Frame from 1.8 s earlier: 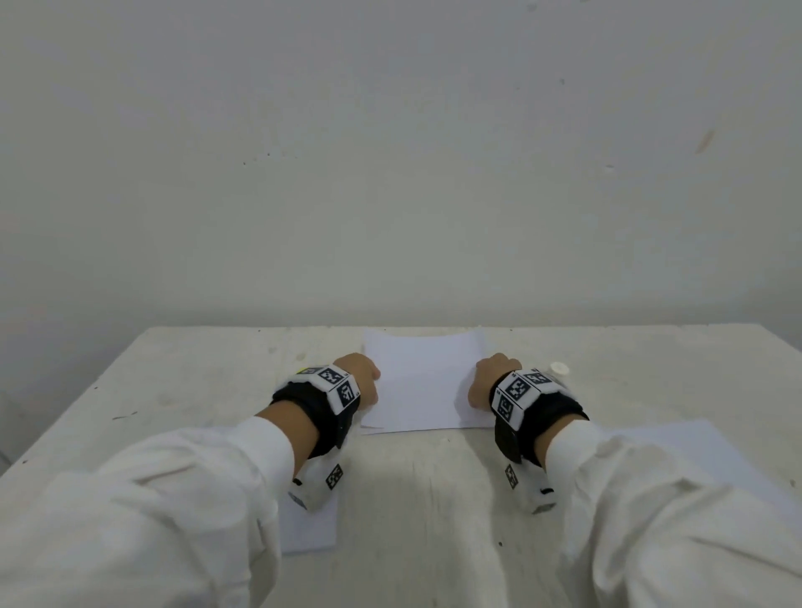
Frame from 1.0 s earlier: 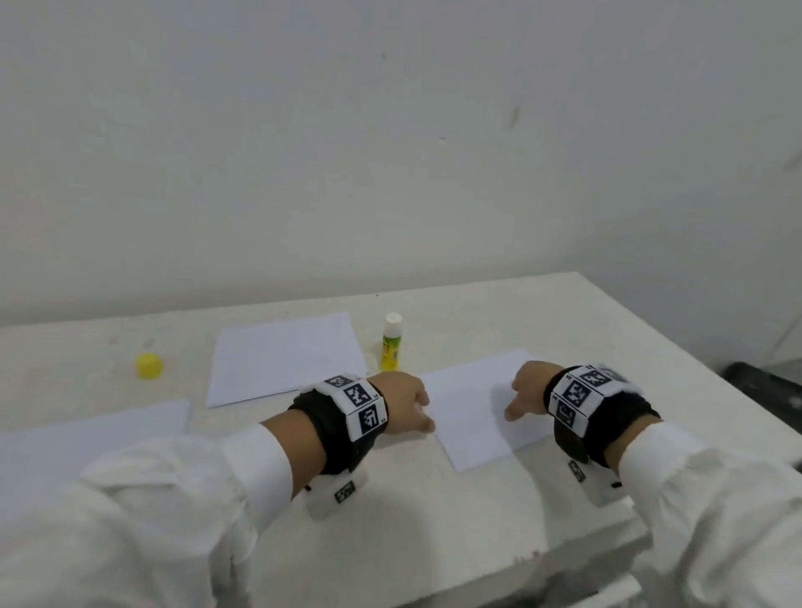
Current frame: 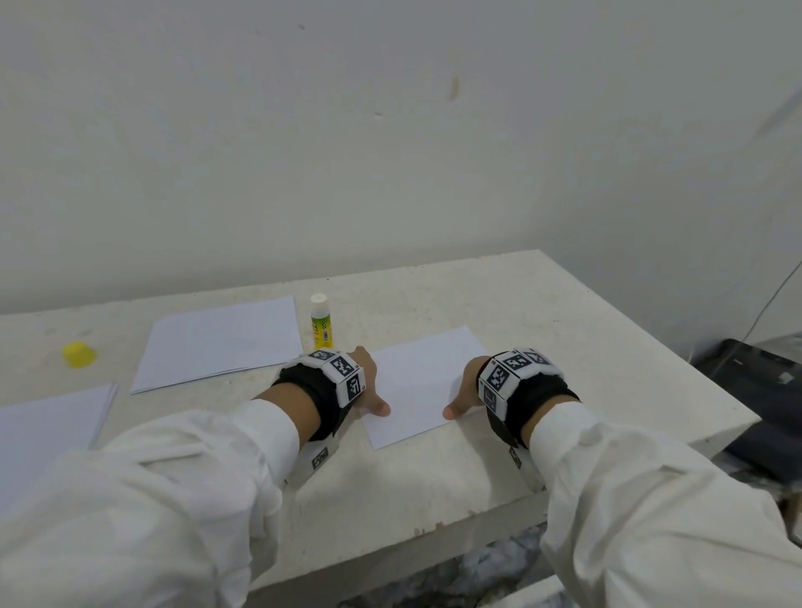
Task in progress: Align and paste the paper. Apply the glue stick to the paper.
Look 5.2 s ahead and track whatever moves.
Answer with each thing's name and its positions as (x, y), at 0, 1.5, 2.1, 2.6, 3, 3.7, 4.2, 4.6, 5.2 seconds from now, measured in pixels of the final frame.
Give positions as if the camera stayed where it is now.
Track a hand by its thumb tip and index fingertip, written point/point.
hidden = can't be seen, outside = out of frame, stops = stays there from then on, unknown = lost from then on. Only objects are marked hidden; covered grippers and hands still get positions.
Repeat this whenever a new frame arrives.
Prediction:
yellow glue stick: (322, 322) (322, 322) (322, 322) (322, 322) (322, 322) (322, 322) (322, 322) (322, 322) (277, 315)
white paper sheet: (422, 385) (430, 384) (428, 380) (434, 378) (436, 368) (436, 387) (426, 385) (256, 439) (111, 482)
left hand: (391, 402)/(361, 361) (391, 399)/(354, 381) (394, 405)/(357, 379) (389, 400)/(381, 312) (375, 337)/(361, 324) (393, 412)/(396, 400) (369, 424)/(372, 392) (198, 467)/(220, 425) (150, 488)/(160, 434)
right hand: (440, 418)/(472, 401) (443, 386)/(469, 350) (453, 372)/(459, 340) (474, 379)/(481, 369) (474, 363)/(486, 359) (428, 455)/(400, 437) (503, 411)/(500, 393) (342, 351)/(355, 343) (273, 328)/(296, 306)

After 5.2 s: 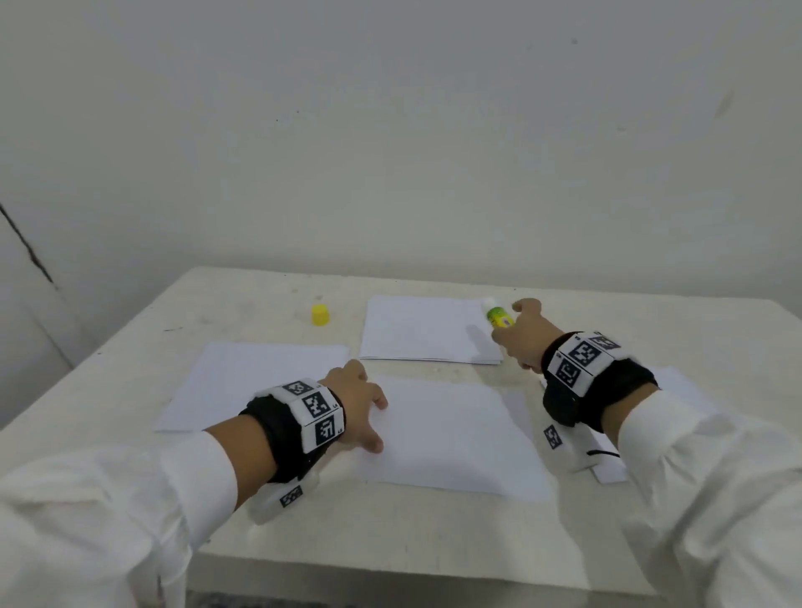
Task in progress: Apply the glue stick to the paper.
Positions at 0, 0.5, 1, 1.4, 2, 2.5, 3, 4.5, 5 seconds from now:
yellow glue stick: (500, 318) (383, 355) (500, 364) (436, 365) (368, 432) (521, 443) (522, 366) (543, 319) (536, 335)
left hand: (385, 446)/(385, 400) (383, 453)/(381, 407) (381, 463)/(382, 398) (373, 470)/(382, 386) (360, 484)/(387, 386) (359, 474)/(381, 378) (408, 446)/(388, 387) (492, 470)/(489, 399) (479, 458)/(483, 401)
right hand: (496, 331)/(513, 314) (372, 352)/(396, 355) (491, 361)/(514, 367) (428, 366)/(442, 373) (362, 436)/(382, 438) (509, 450)/(531, 451) (511, 368)/(530, 375) (540, 330)/(542, 315) (529, 352)/(542, 338)

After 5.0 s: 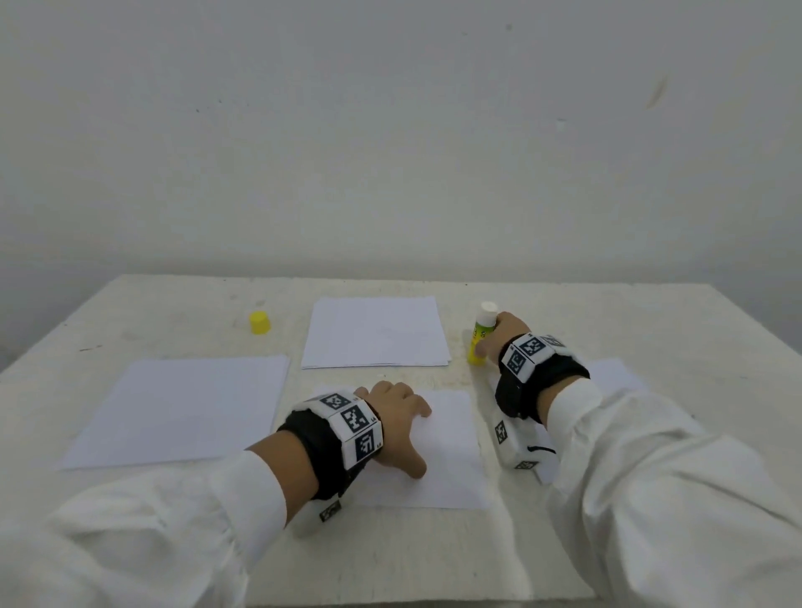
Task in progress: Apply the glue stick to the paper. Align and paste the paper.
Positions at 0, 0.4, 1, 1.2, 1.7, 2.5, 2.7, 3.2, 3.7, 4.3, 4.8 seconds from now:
white paper sheet: (186, 407) (186, 407) (186, 407) (175, 408) (136, 410) (129, 401) (128, 399) (355, 426) (368, 460) (358, 471) (363, 478)
left hand: (423, 467)/(430, 406) (311, 416)/(319, 372) (134, 442)/(140, 392) (135, 440)/(140, 388) (131, 428)/(93, 366) (98, 434)/(67, 444) (100, 425)/(66, 425) (294, 449)/(294, 435) (305, 473)/(312, 458) (299, 477)/(306, 465) (299, 479)/(306, 466)
right hand: (476, 351)/(490, 335) (375, 380)/(396, 379) (237, 419)/(290, 371) (230, 414)/(265, 380) (217, 418)/(219, 412) (229, 418)/(248, 410) (240, 415)/(263, 409) (447, 459)/(454, 438) (453, 477)/(463, 454) (452, 476)/(462, 459) (466, 469)/(479, 461)

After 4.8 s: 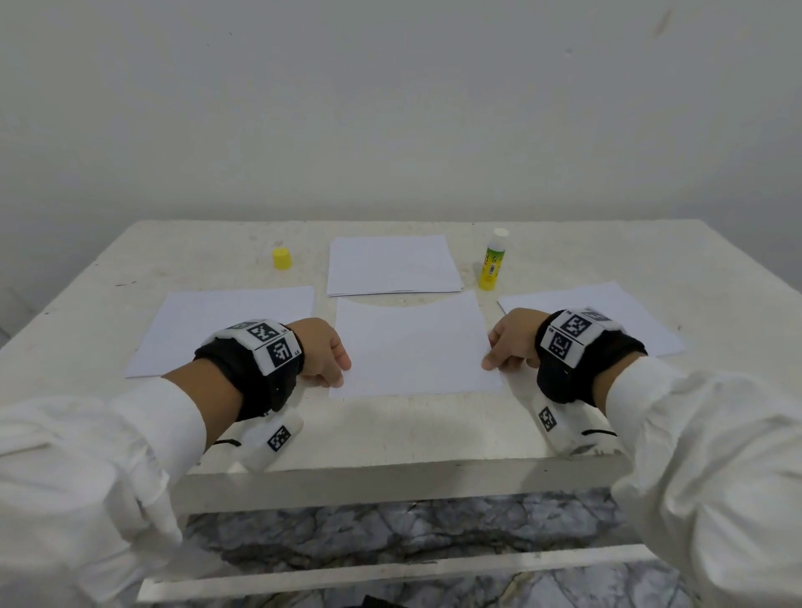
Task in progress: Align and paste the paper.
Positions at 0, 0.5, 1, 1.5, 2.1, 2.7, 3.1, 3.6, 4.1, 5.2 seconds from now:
white paper sheet: (412, 347) (413, 348) (391, 345) (398, 347) (398, 347) (398, 347) (398, 347) (417, 348) (385, 256) (392, 264)
left hand: (338, 382)/(345, 371) (338, 384)/(345, 371) (343, 383)/(346, 332) (342, 394)/(347, 310) (456, 385)/(453, 310) (353, 395)/(351, 310) (354, 396)/(346, 323) (350, 348)/(360, 303) (329, 271)/(335, 254) (507, 316)/(484, 307)
right hand: (484, 368)/(494, 365) (487, 370)/(499, 365) (441, 379)/(445, 344) (408, 389)/(407, 304) (473, 396)/(454, 325) (411, 395)/(372, 342) (461, 387)/(432, 308) (483, 391)/(459, 328) (444, 272)/(443, 264) (575, 343)/(600, 330)

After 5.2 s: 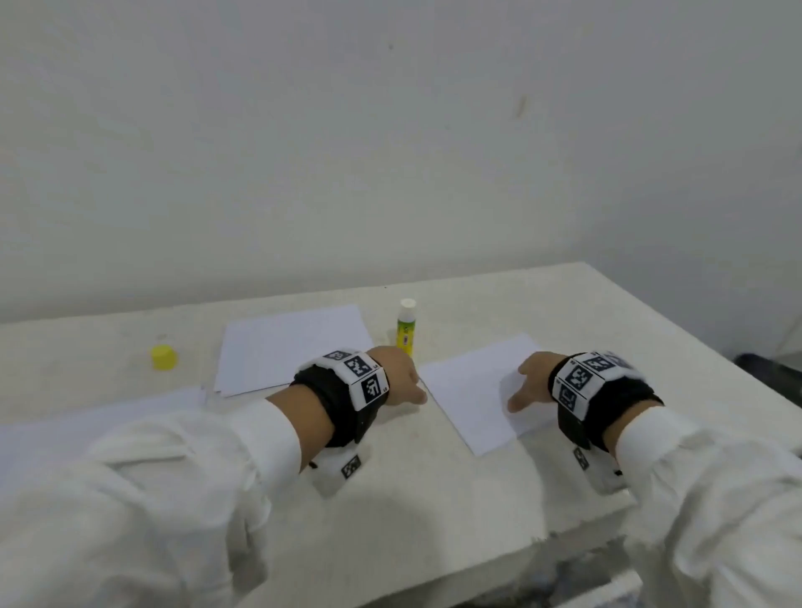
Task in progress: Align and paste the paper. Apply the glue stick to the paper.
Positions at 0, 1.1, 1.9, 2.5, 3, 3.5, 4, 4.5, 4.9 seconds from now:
yellow glue stick: (406, 328) (406, 328) (406, 328) (406, 328) (408, 329) (336, 334) (262, 385) (390, 360) (242, 404)
white paper sheet: (489, 392) (523, 394) (523, 388) (437, 415) (340, 450) (382, 438) stops
left hand: (426, 393)/(403, 383) (480, 393)/(455, 329) (467, 418)/(473, 405) (377, 436)/(378, 409) (259, 470)/(271, 433) (263, 489)/(269, 427) (253, 510)/(261, 438) (254, 518)/(256, 430) (244, 531)/(246, 421)
right hand: (499, 409)/(519, 387) (496, 429)/(541, 420) (541, 451)/(529, 419) (553, 397)/(547, 405) (399, 347)/(412, 342) (332, 341)/(342, 329) (251, 384)/(273, 377) (388, 360)/(403, 357) (234, 407)/(265, 398)

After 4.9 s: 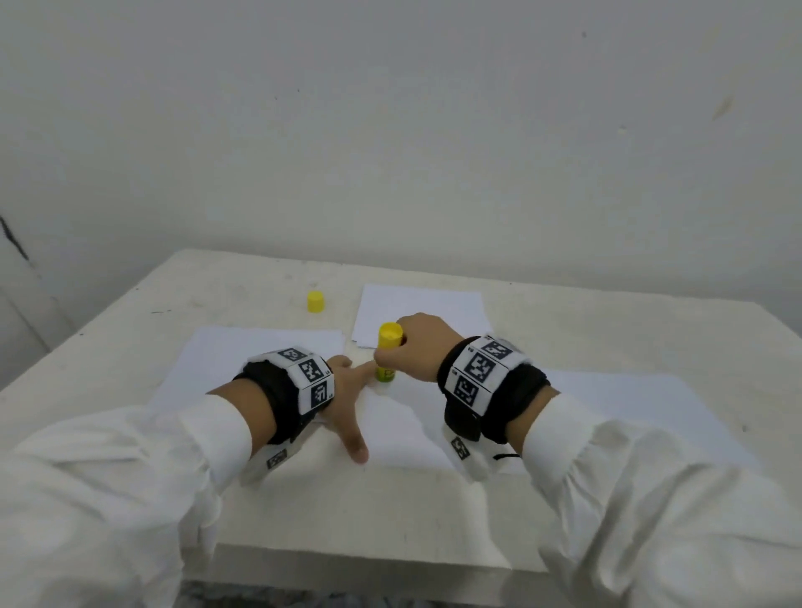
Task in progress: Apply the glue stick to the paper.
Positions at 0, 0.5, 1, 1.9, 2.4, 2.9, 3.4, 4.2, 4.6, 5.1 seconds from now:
yellow glue stick: (388, 352) (383, 410) (500, 434) (522, 356) (551, 419) (555, 329) (537, 331) stops
left hand: (364, 461)/(373, 372) (368, 458)/(378, 383) (362, 455)/(380, 362) (485, 449)/(470, 389) (488, 457)/(458, 395) (485, 454)/(471, 390) (480, 443)/(472, 397) (386, 378)/(391, 364) (199, 397)/(203, 347) (204, 396)/(202, 354)
right hand: (376, 355)/(405, 354) (374, 411)/(395, 409) (482, 431)/(507, 433) (508, 354)/(532, 356) (531, 416)/(562, 420) (545, 340)/(549, 337) (531, 345)/(540, 338) (448, 370)/(463, 374) (288, 381)/(337, 348) (289, 390)/(327, 350)

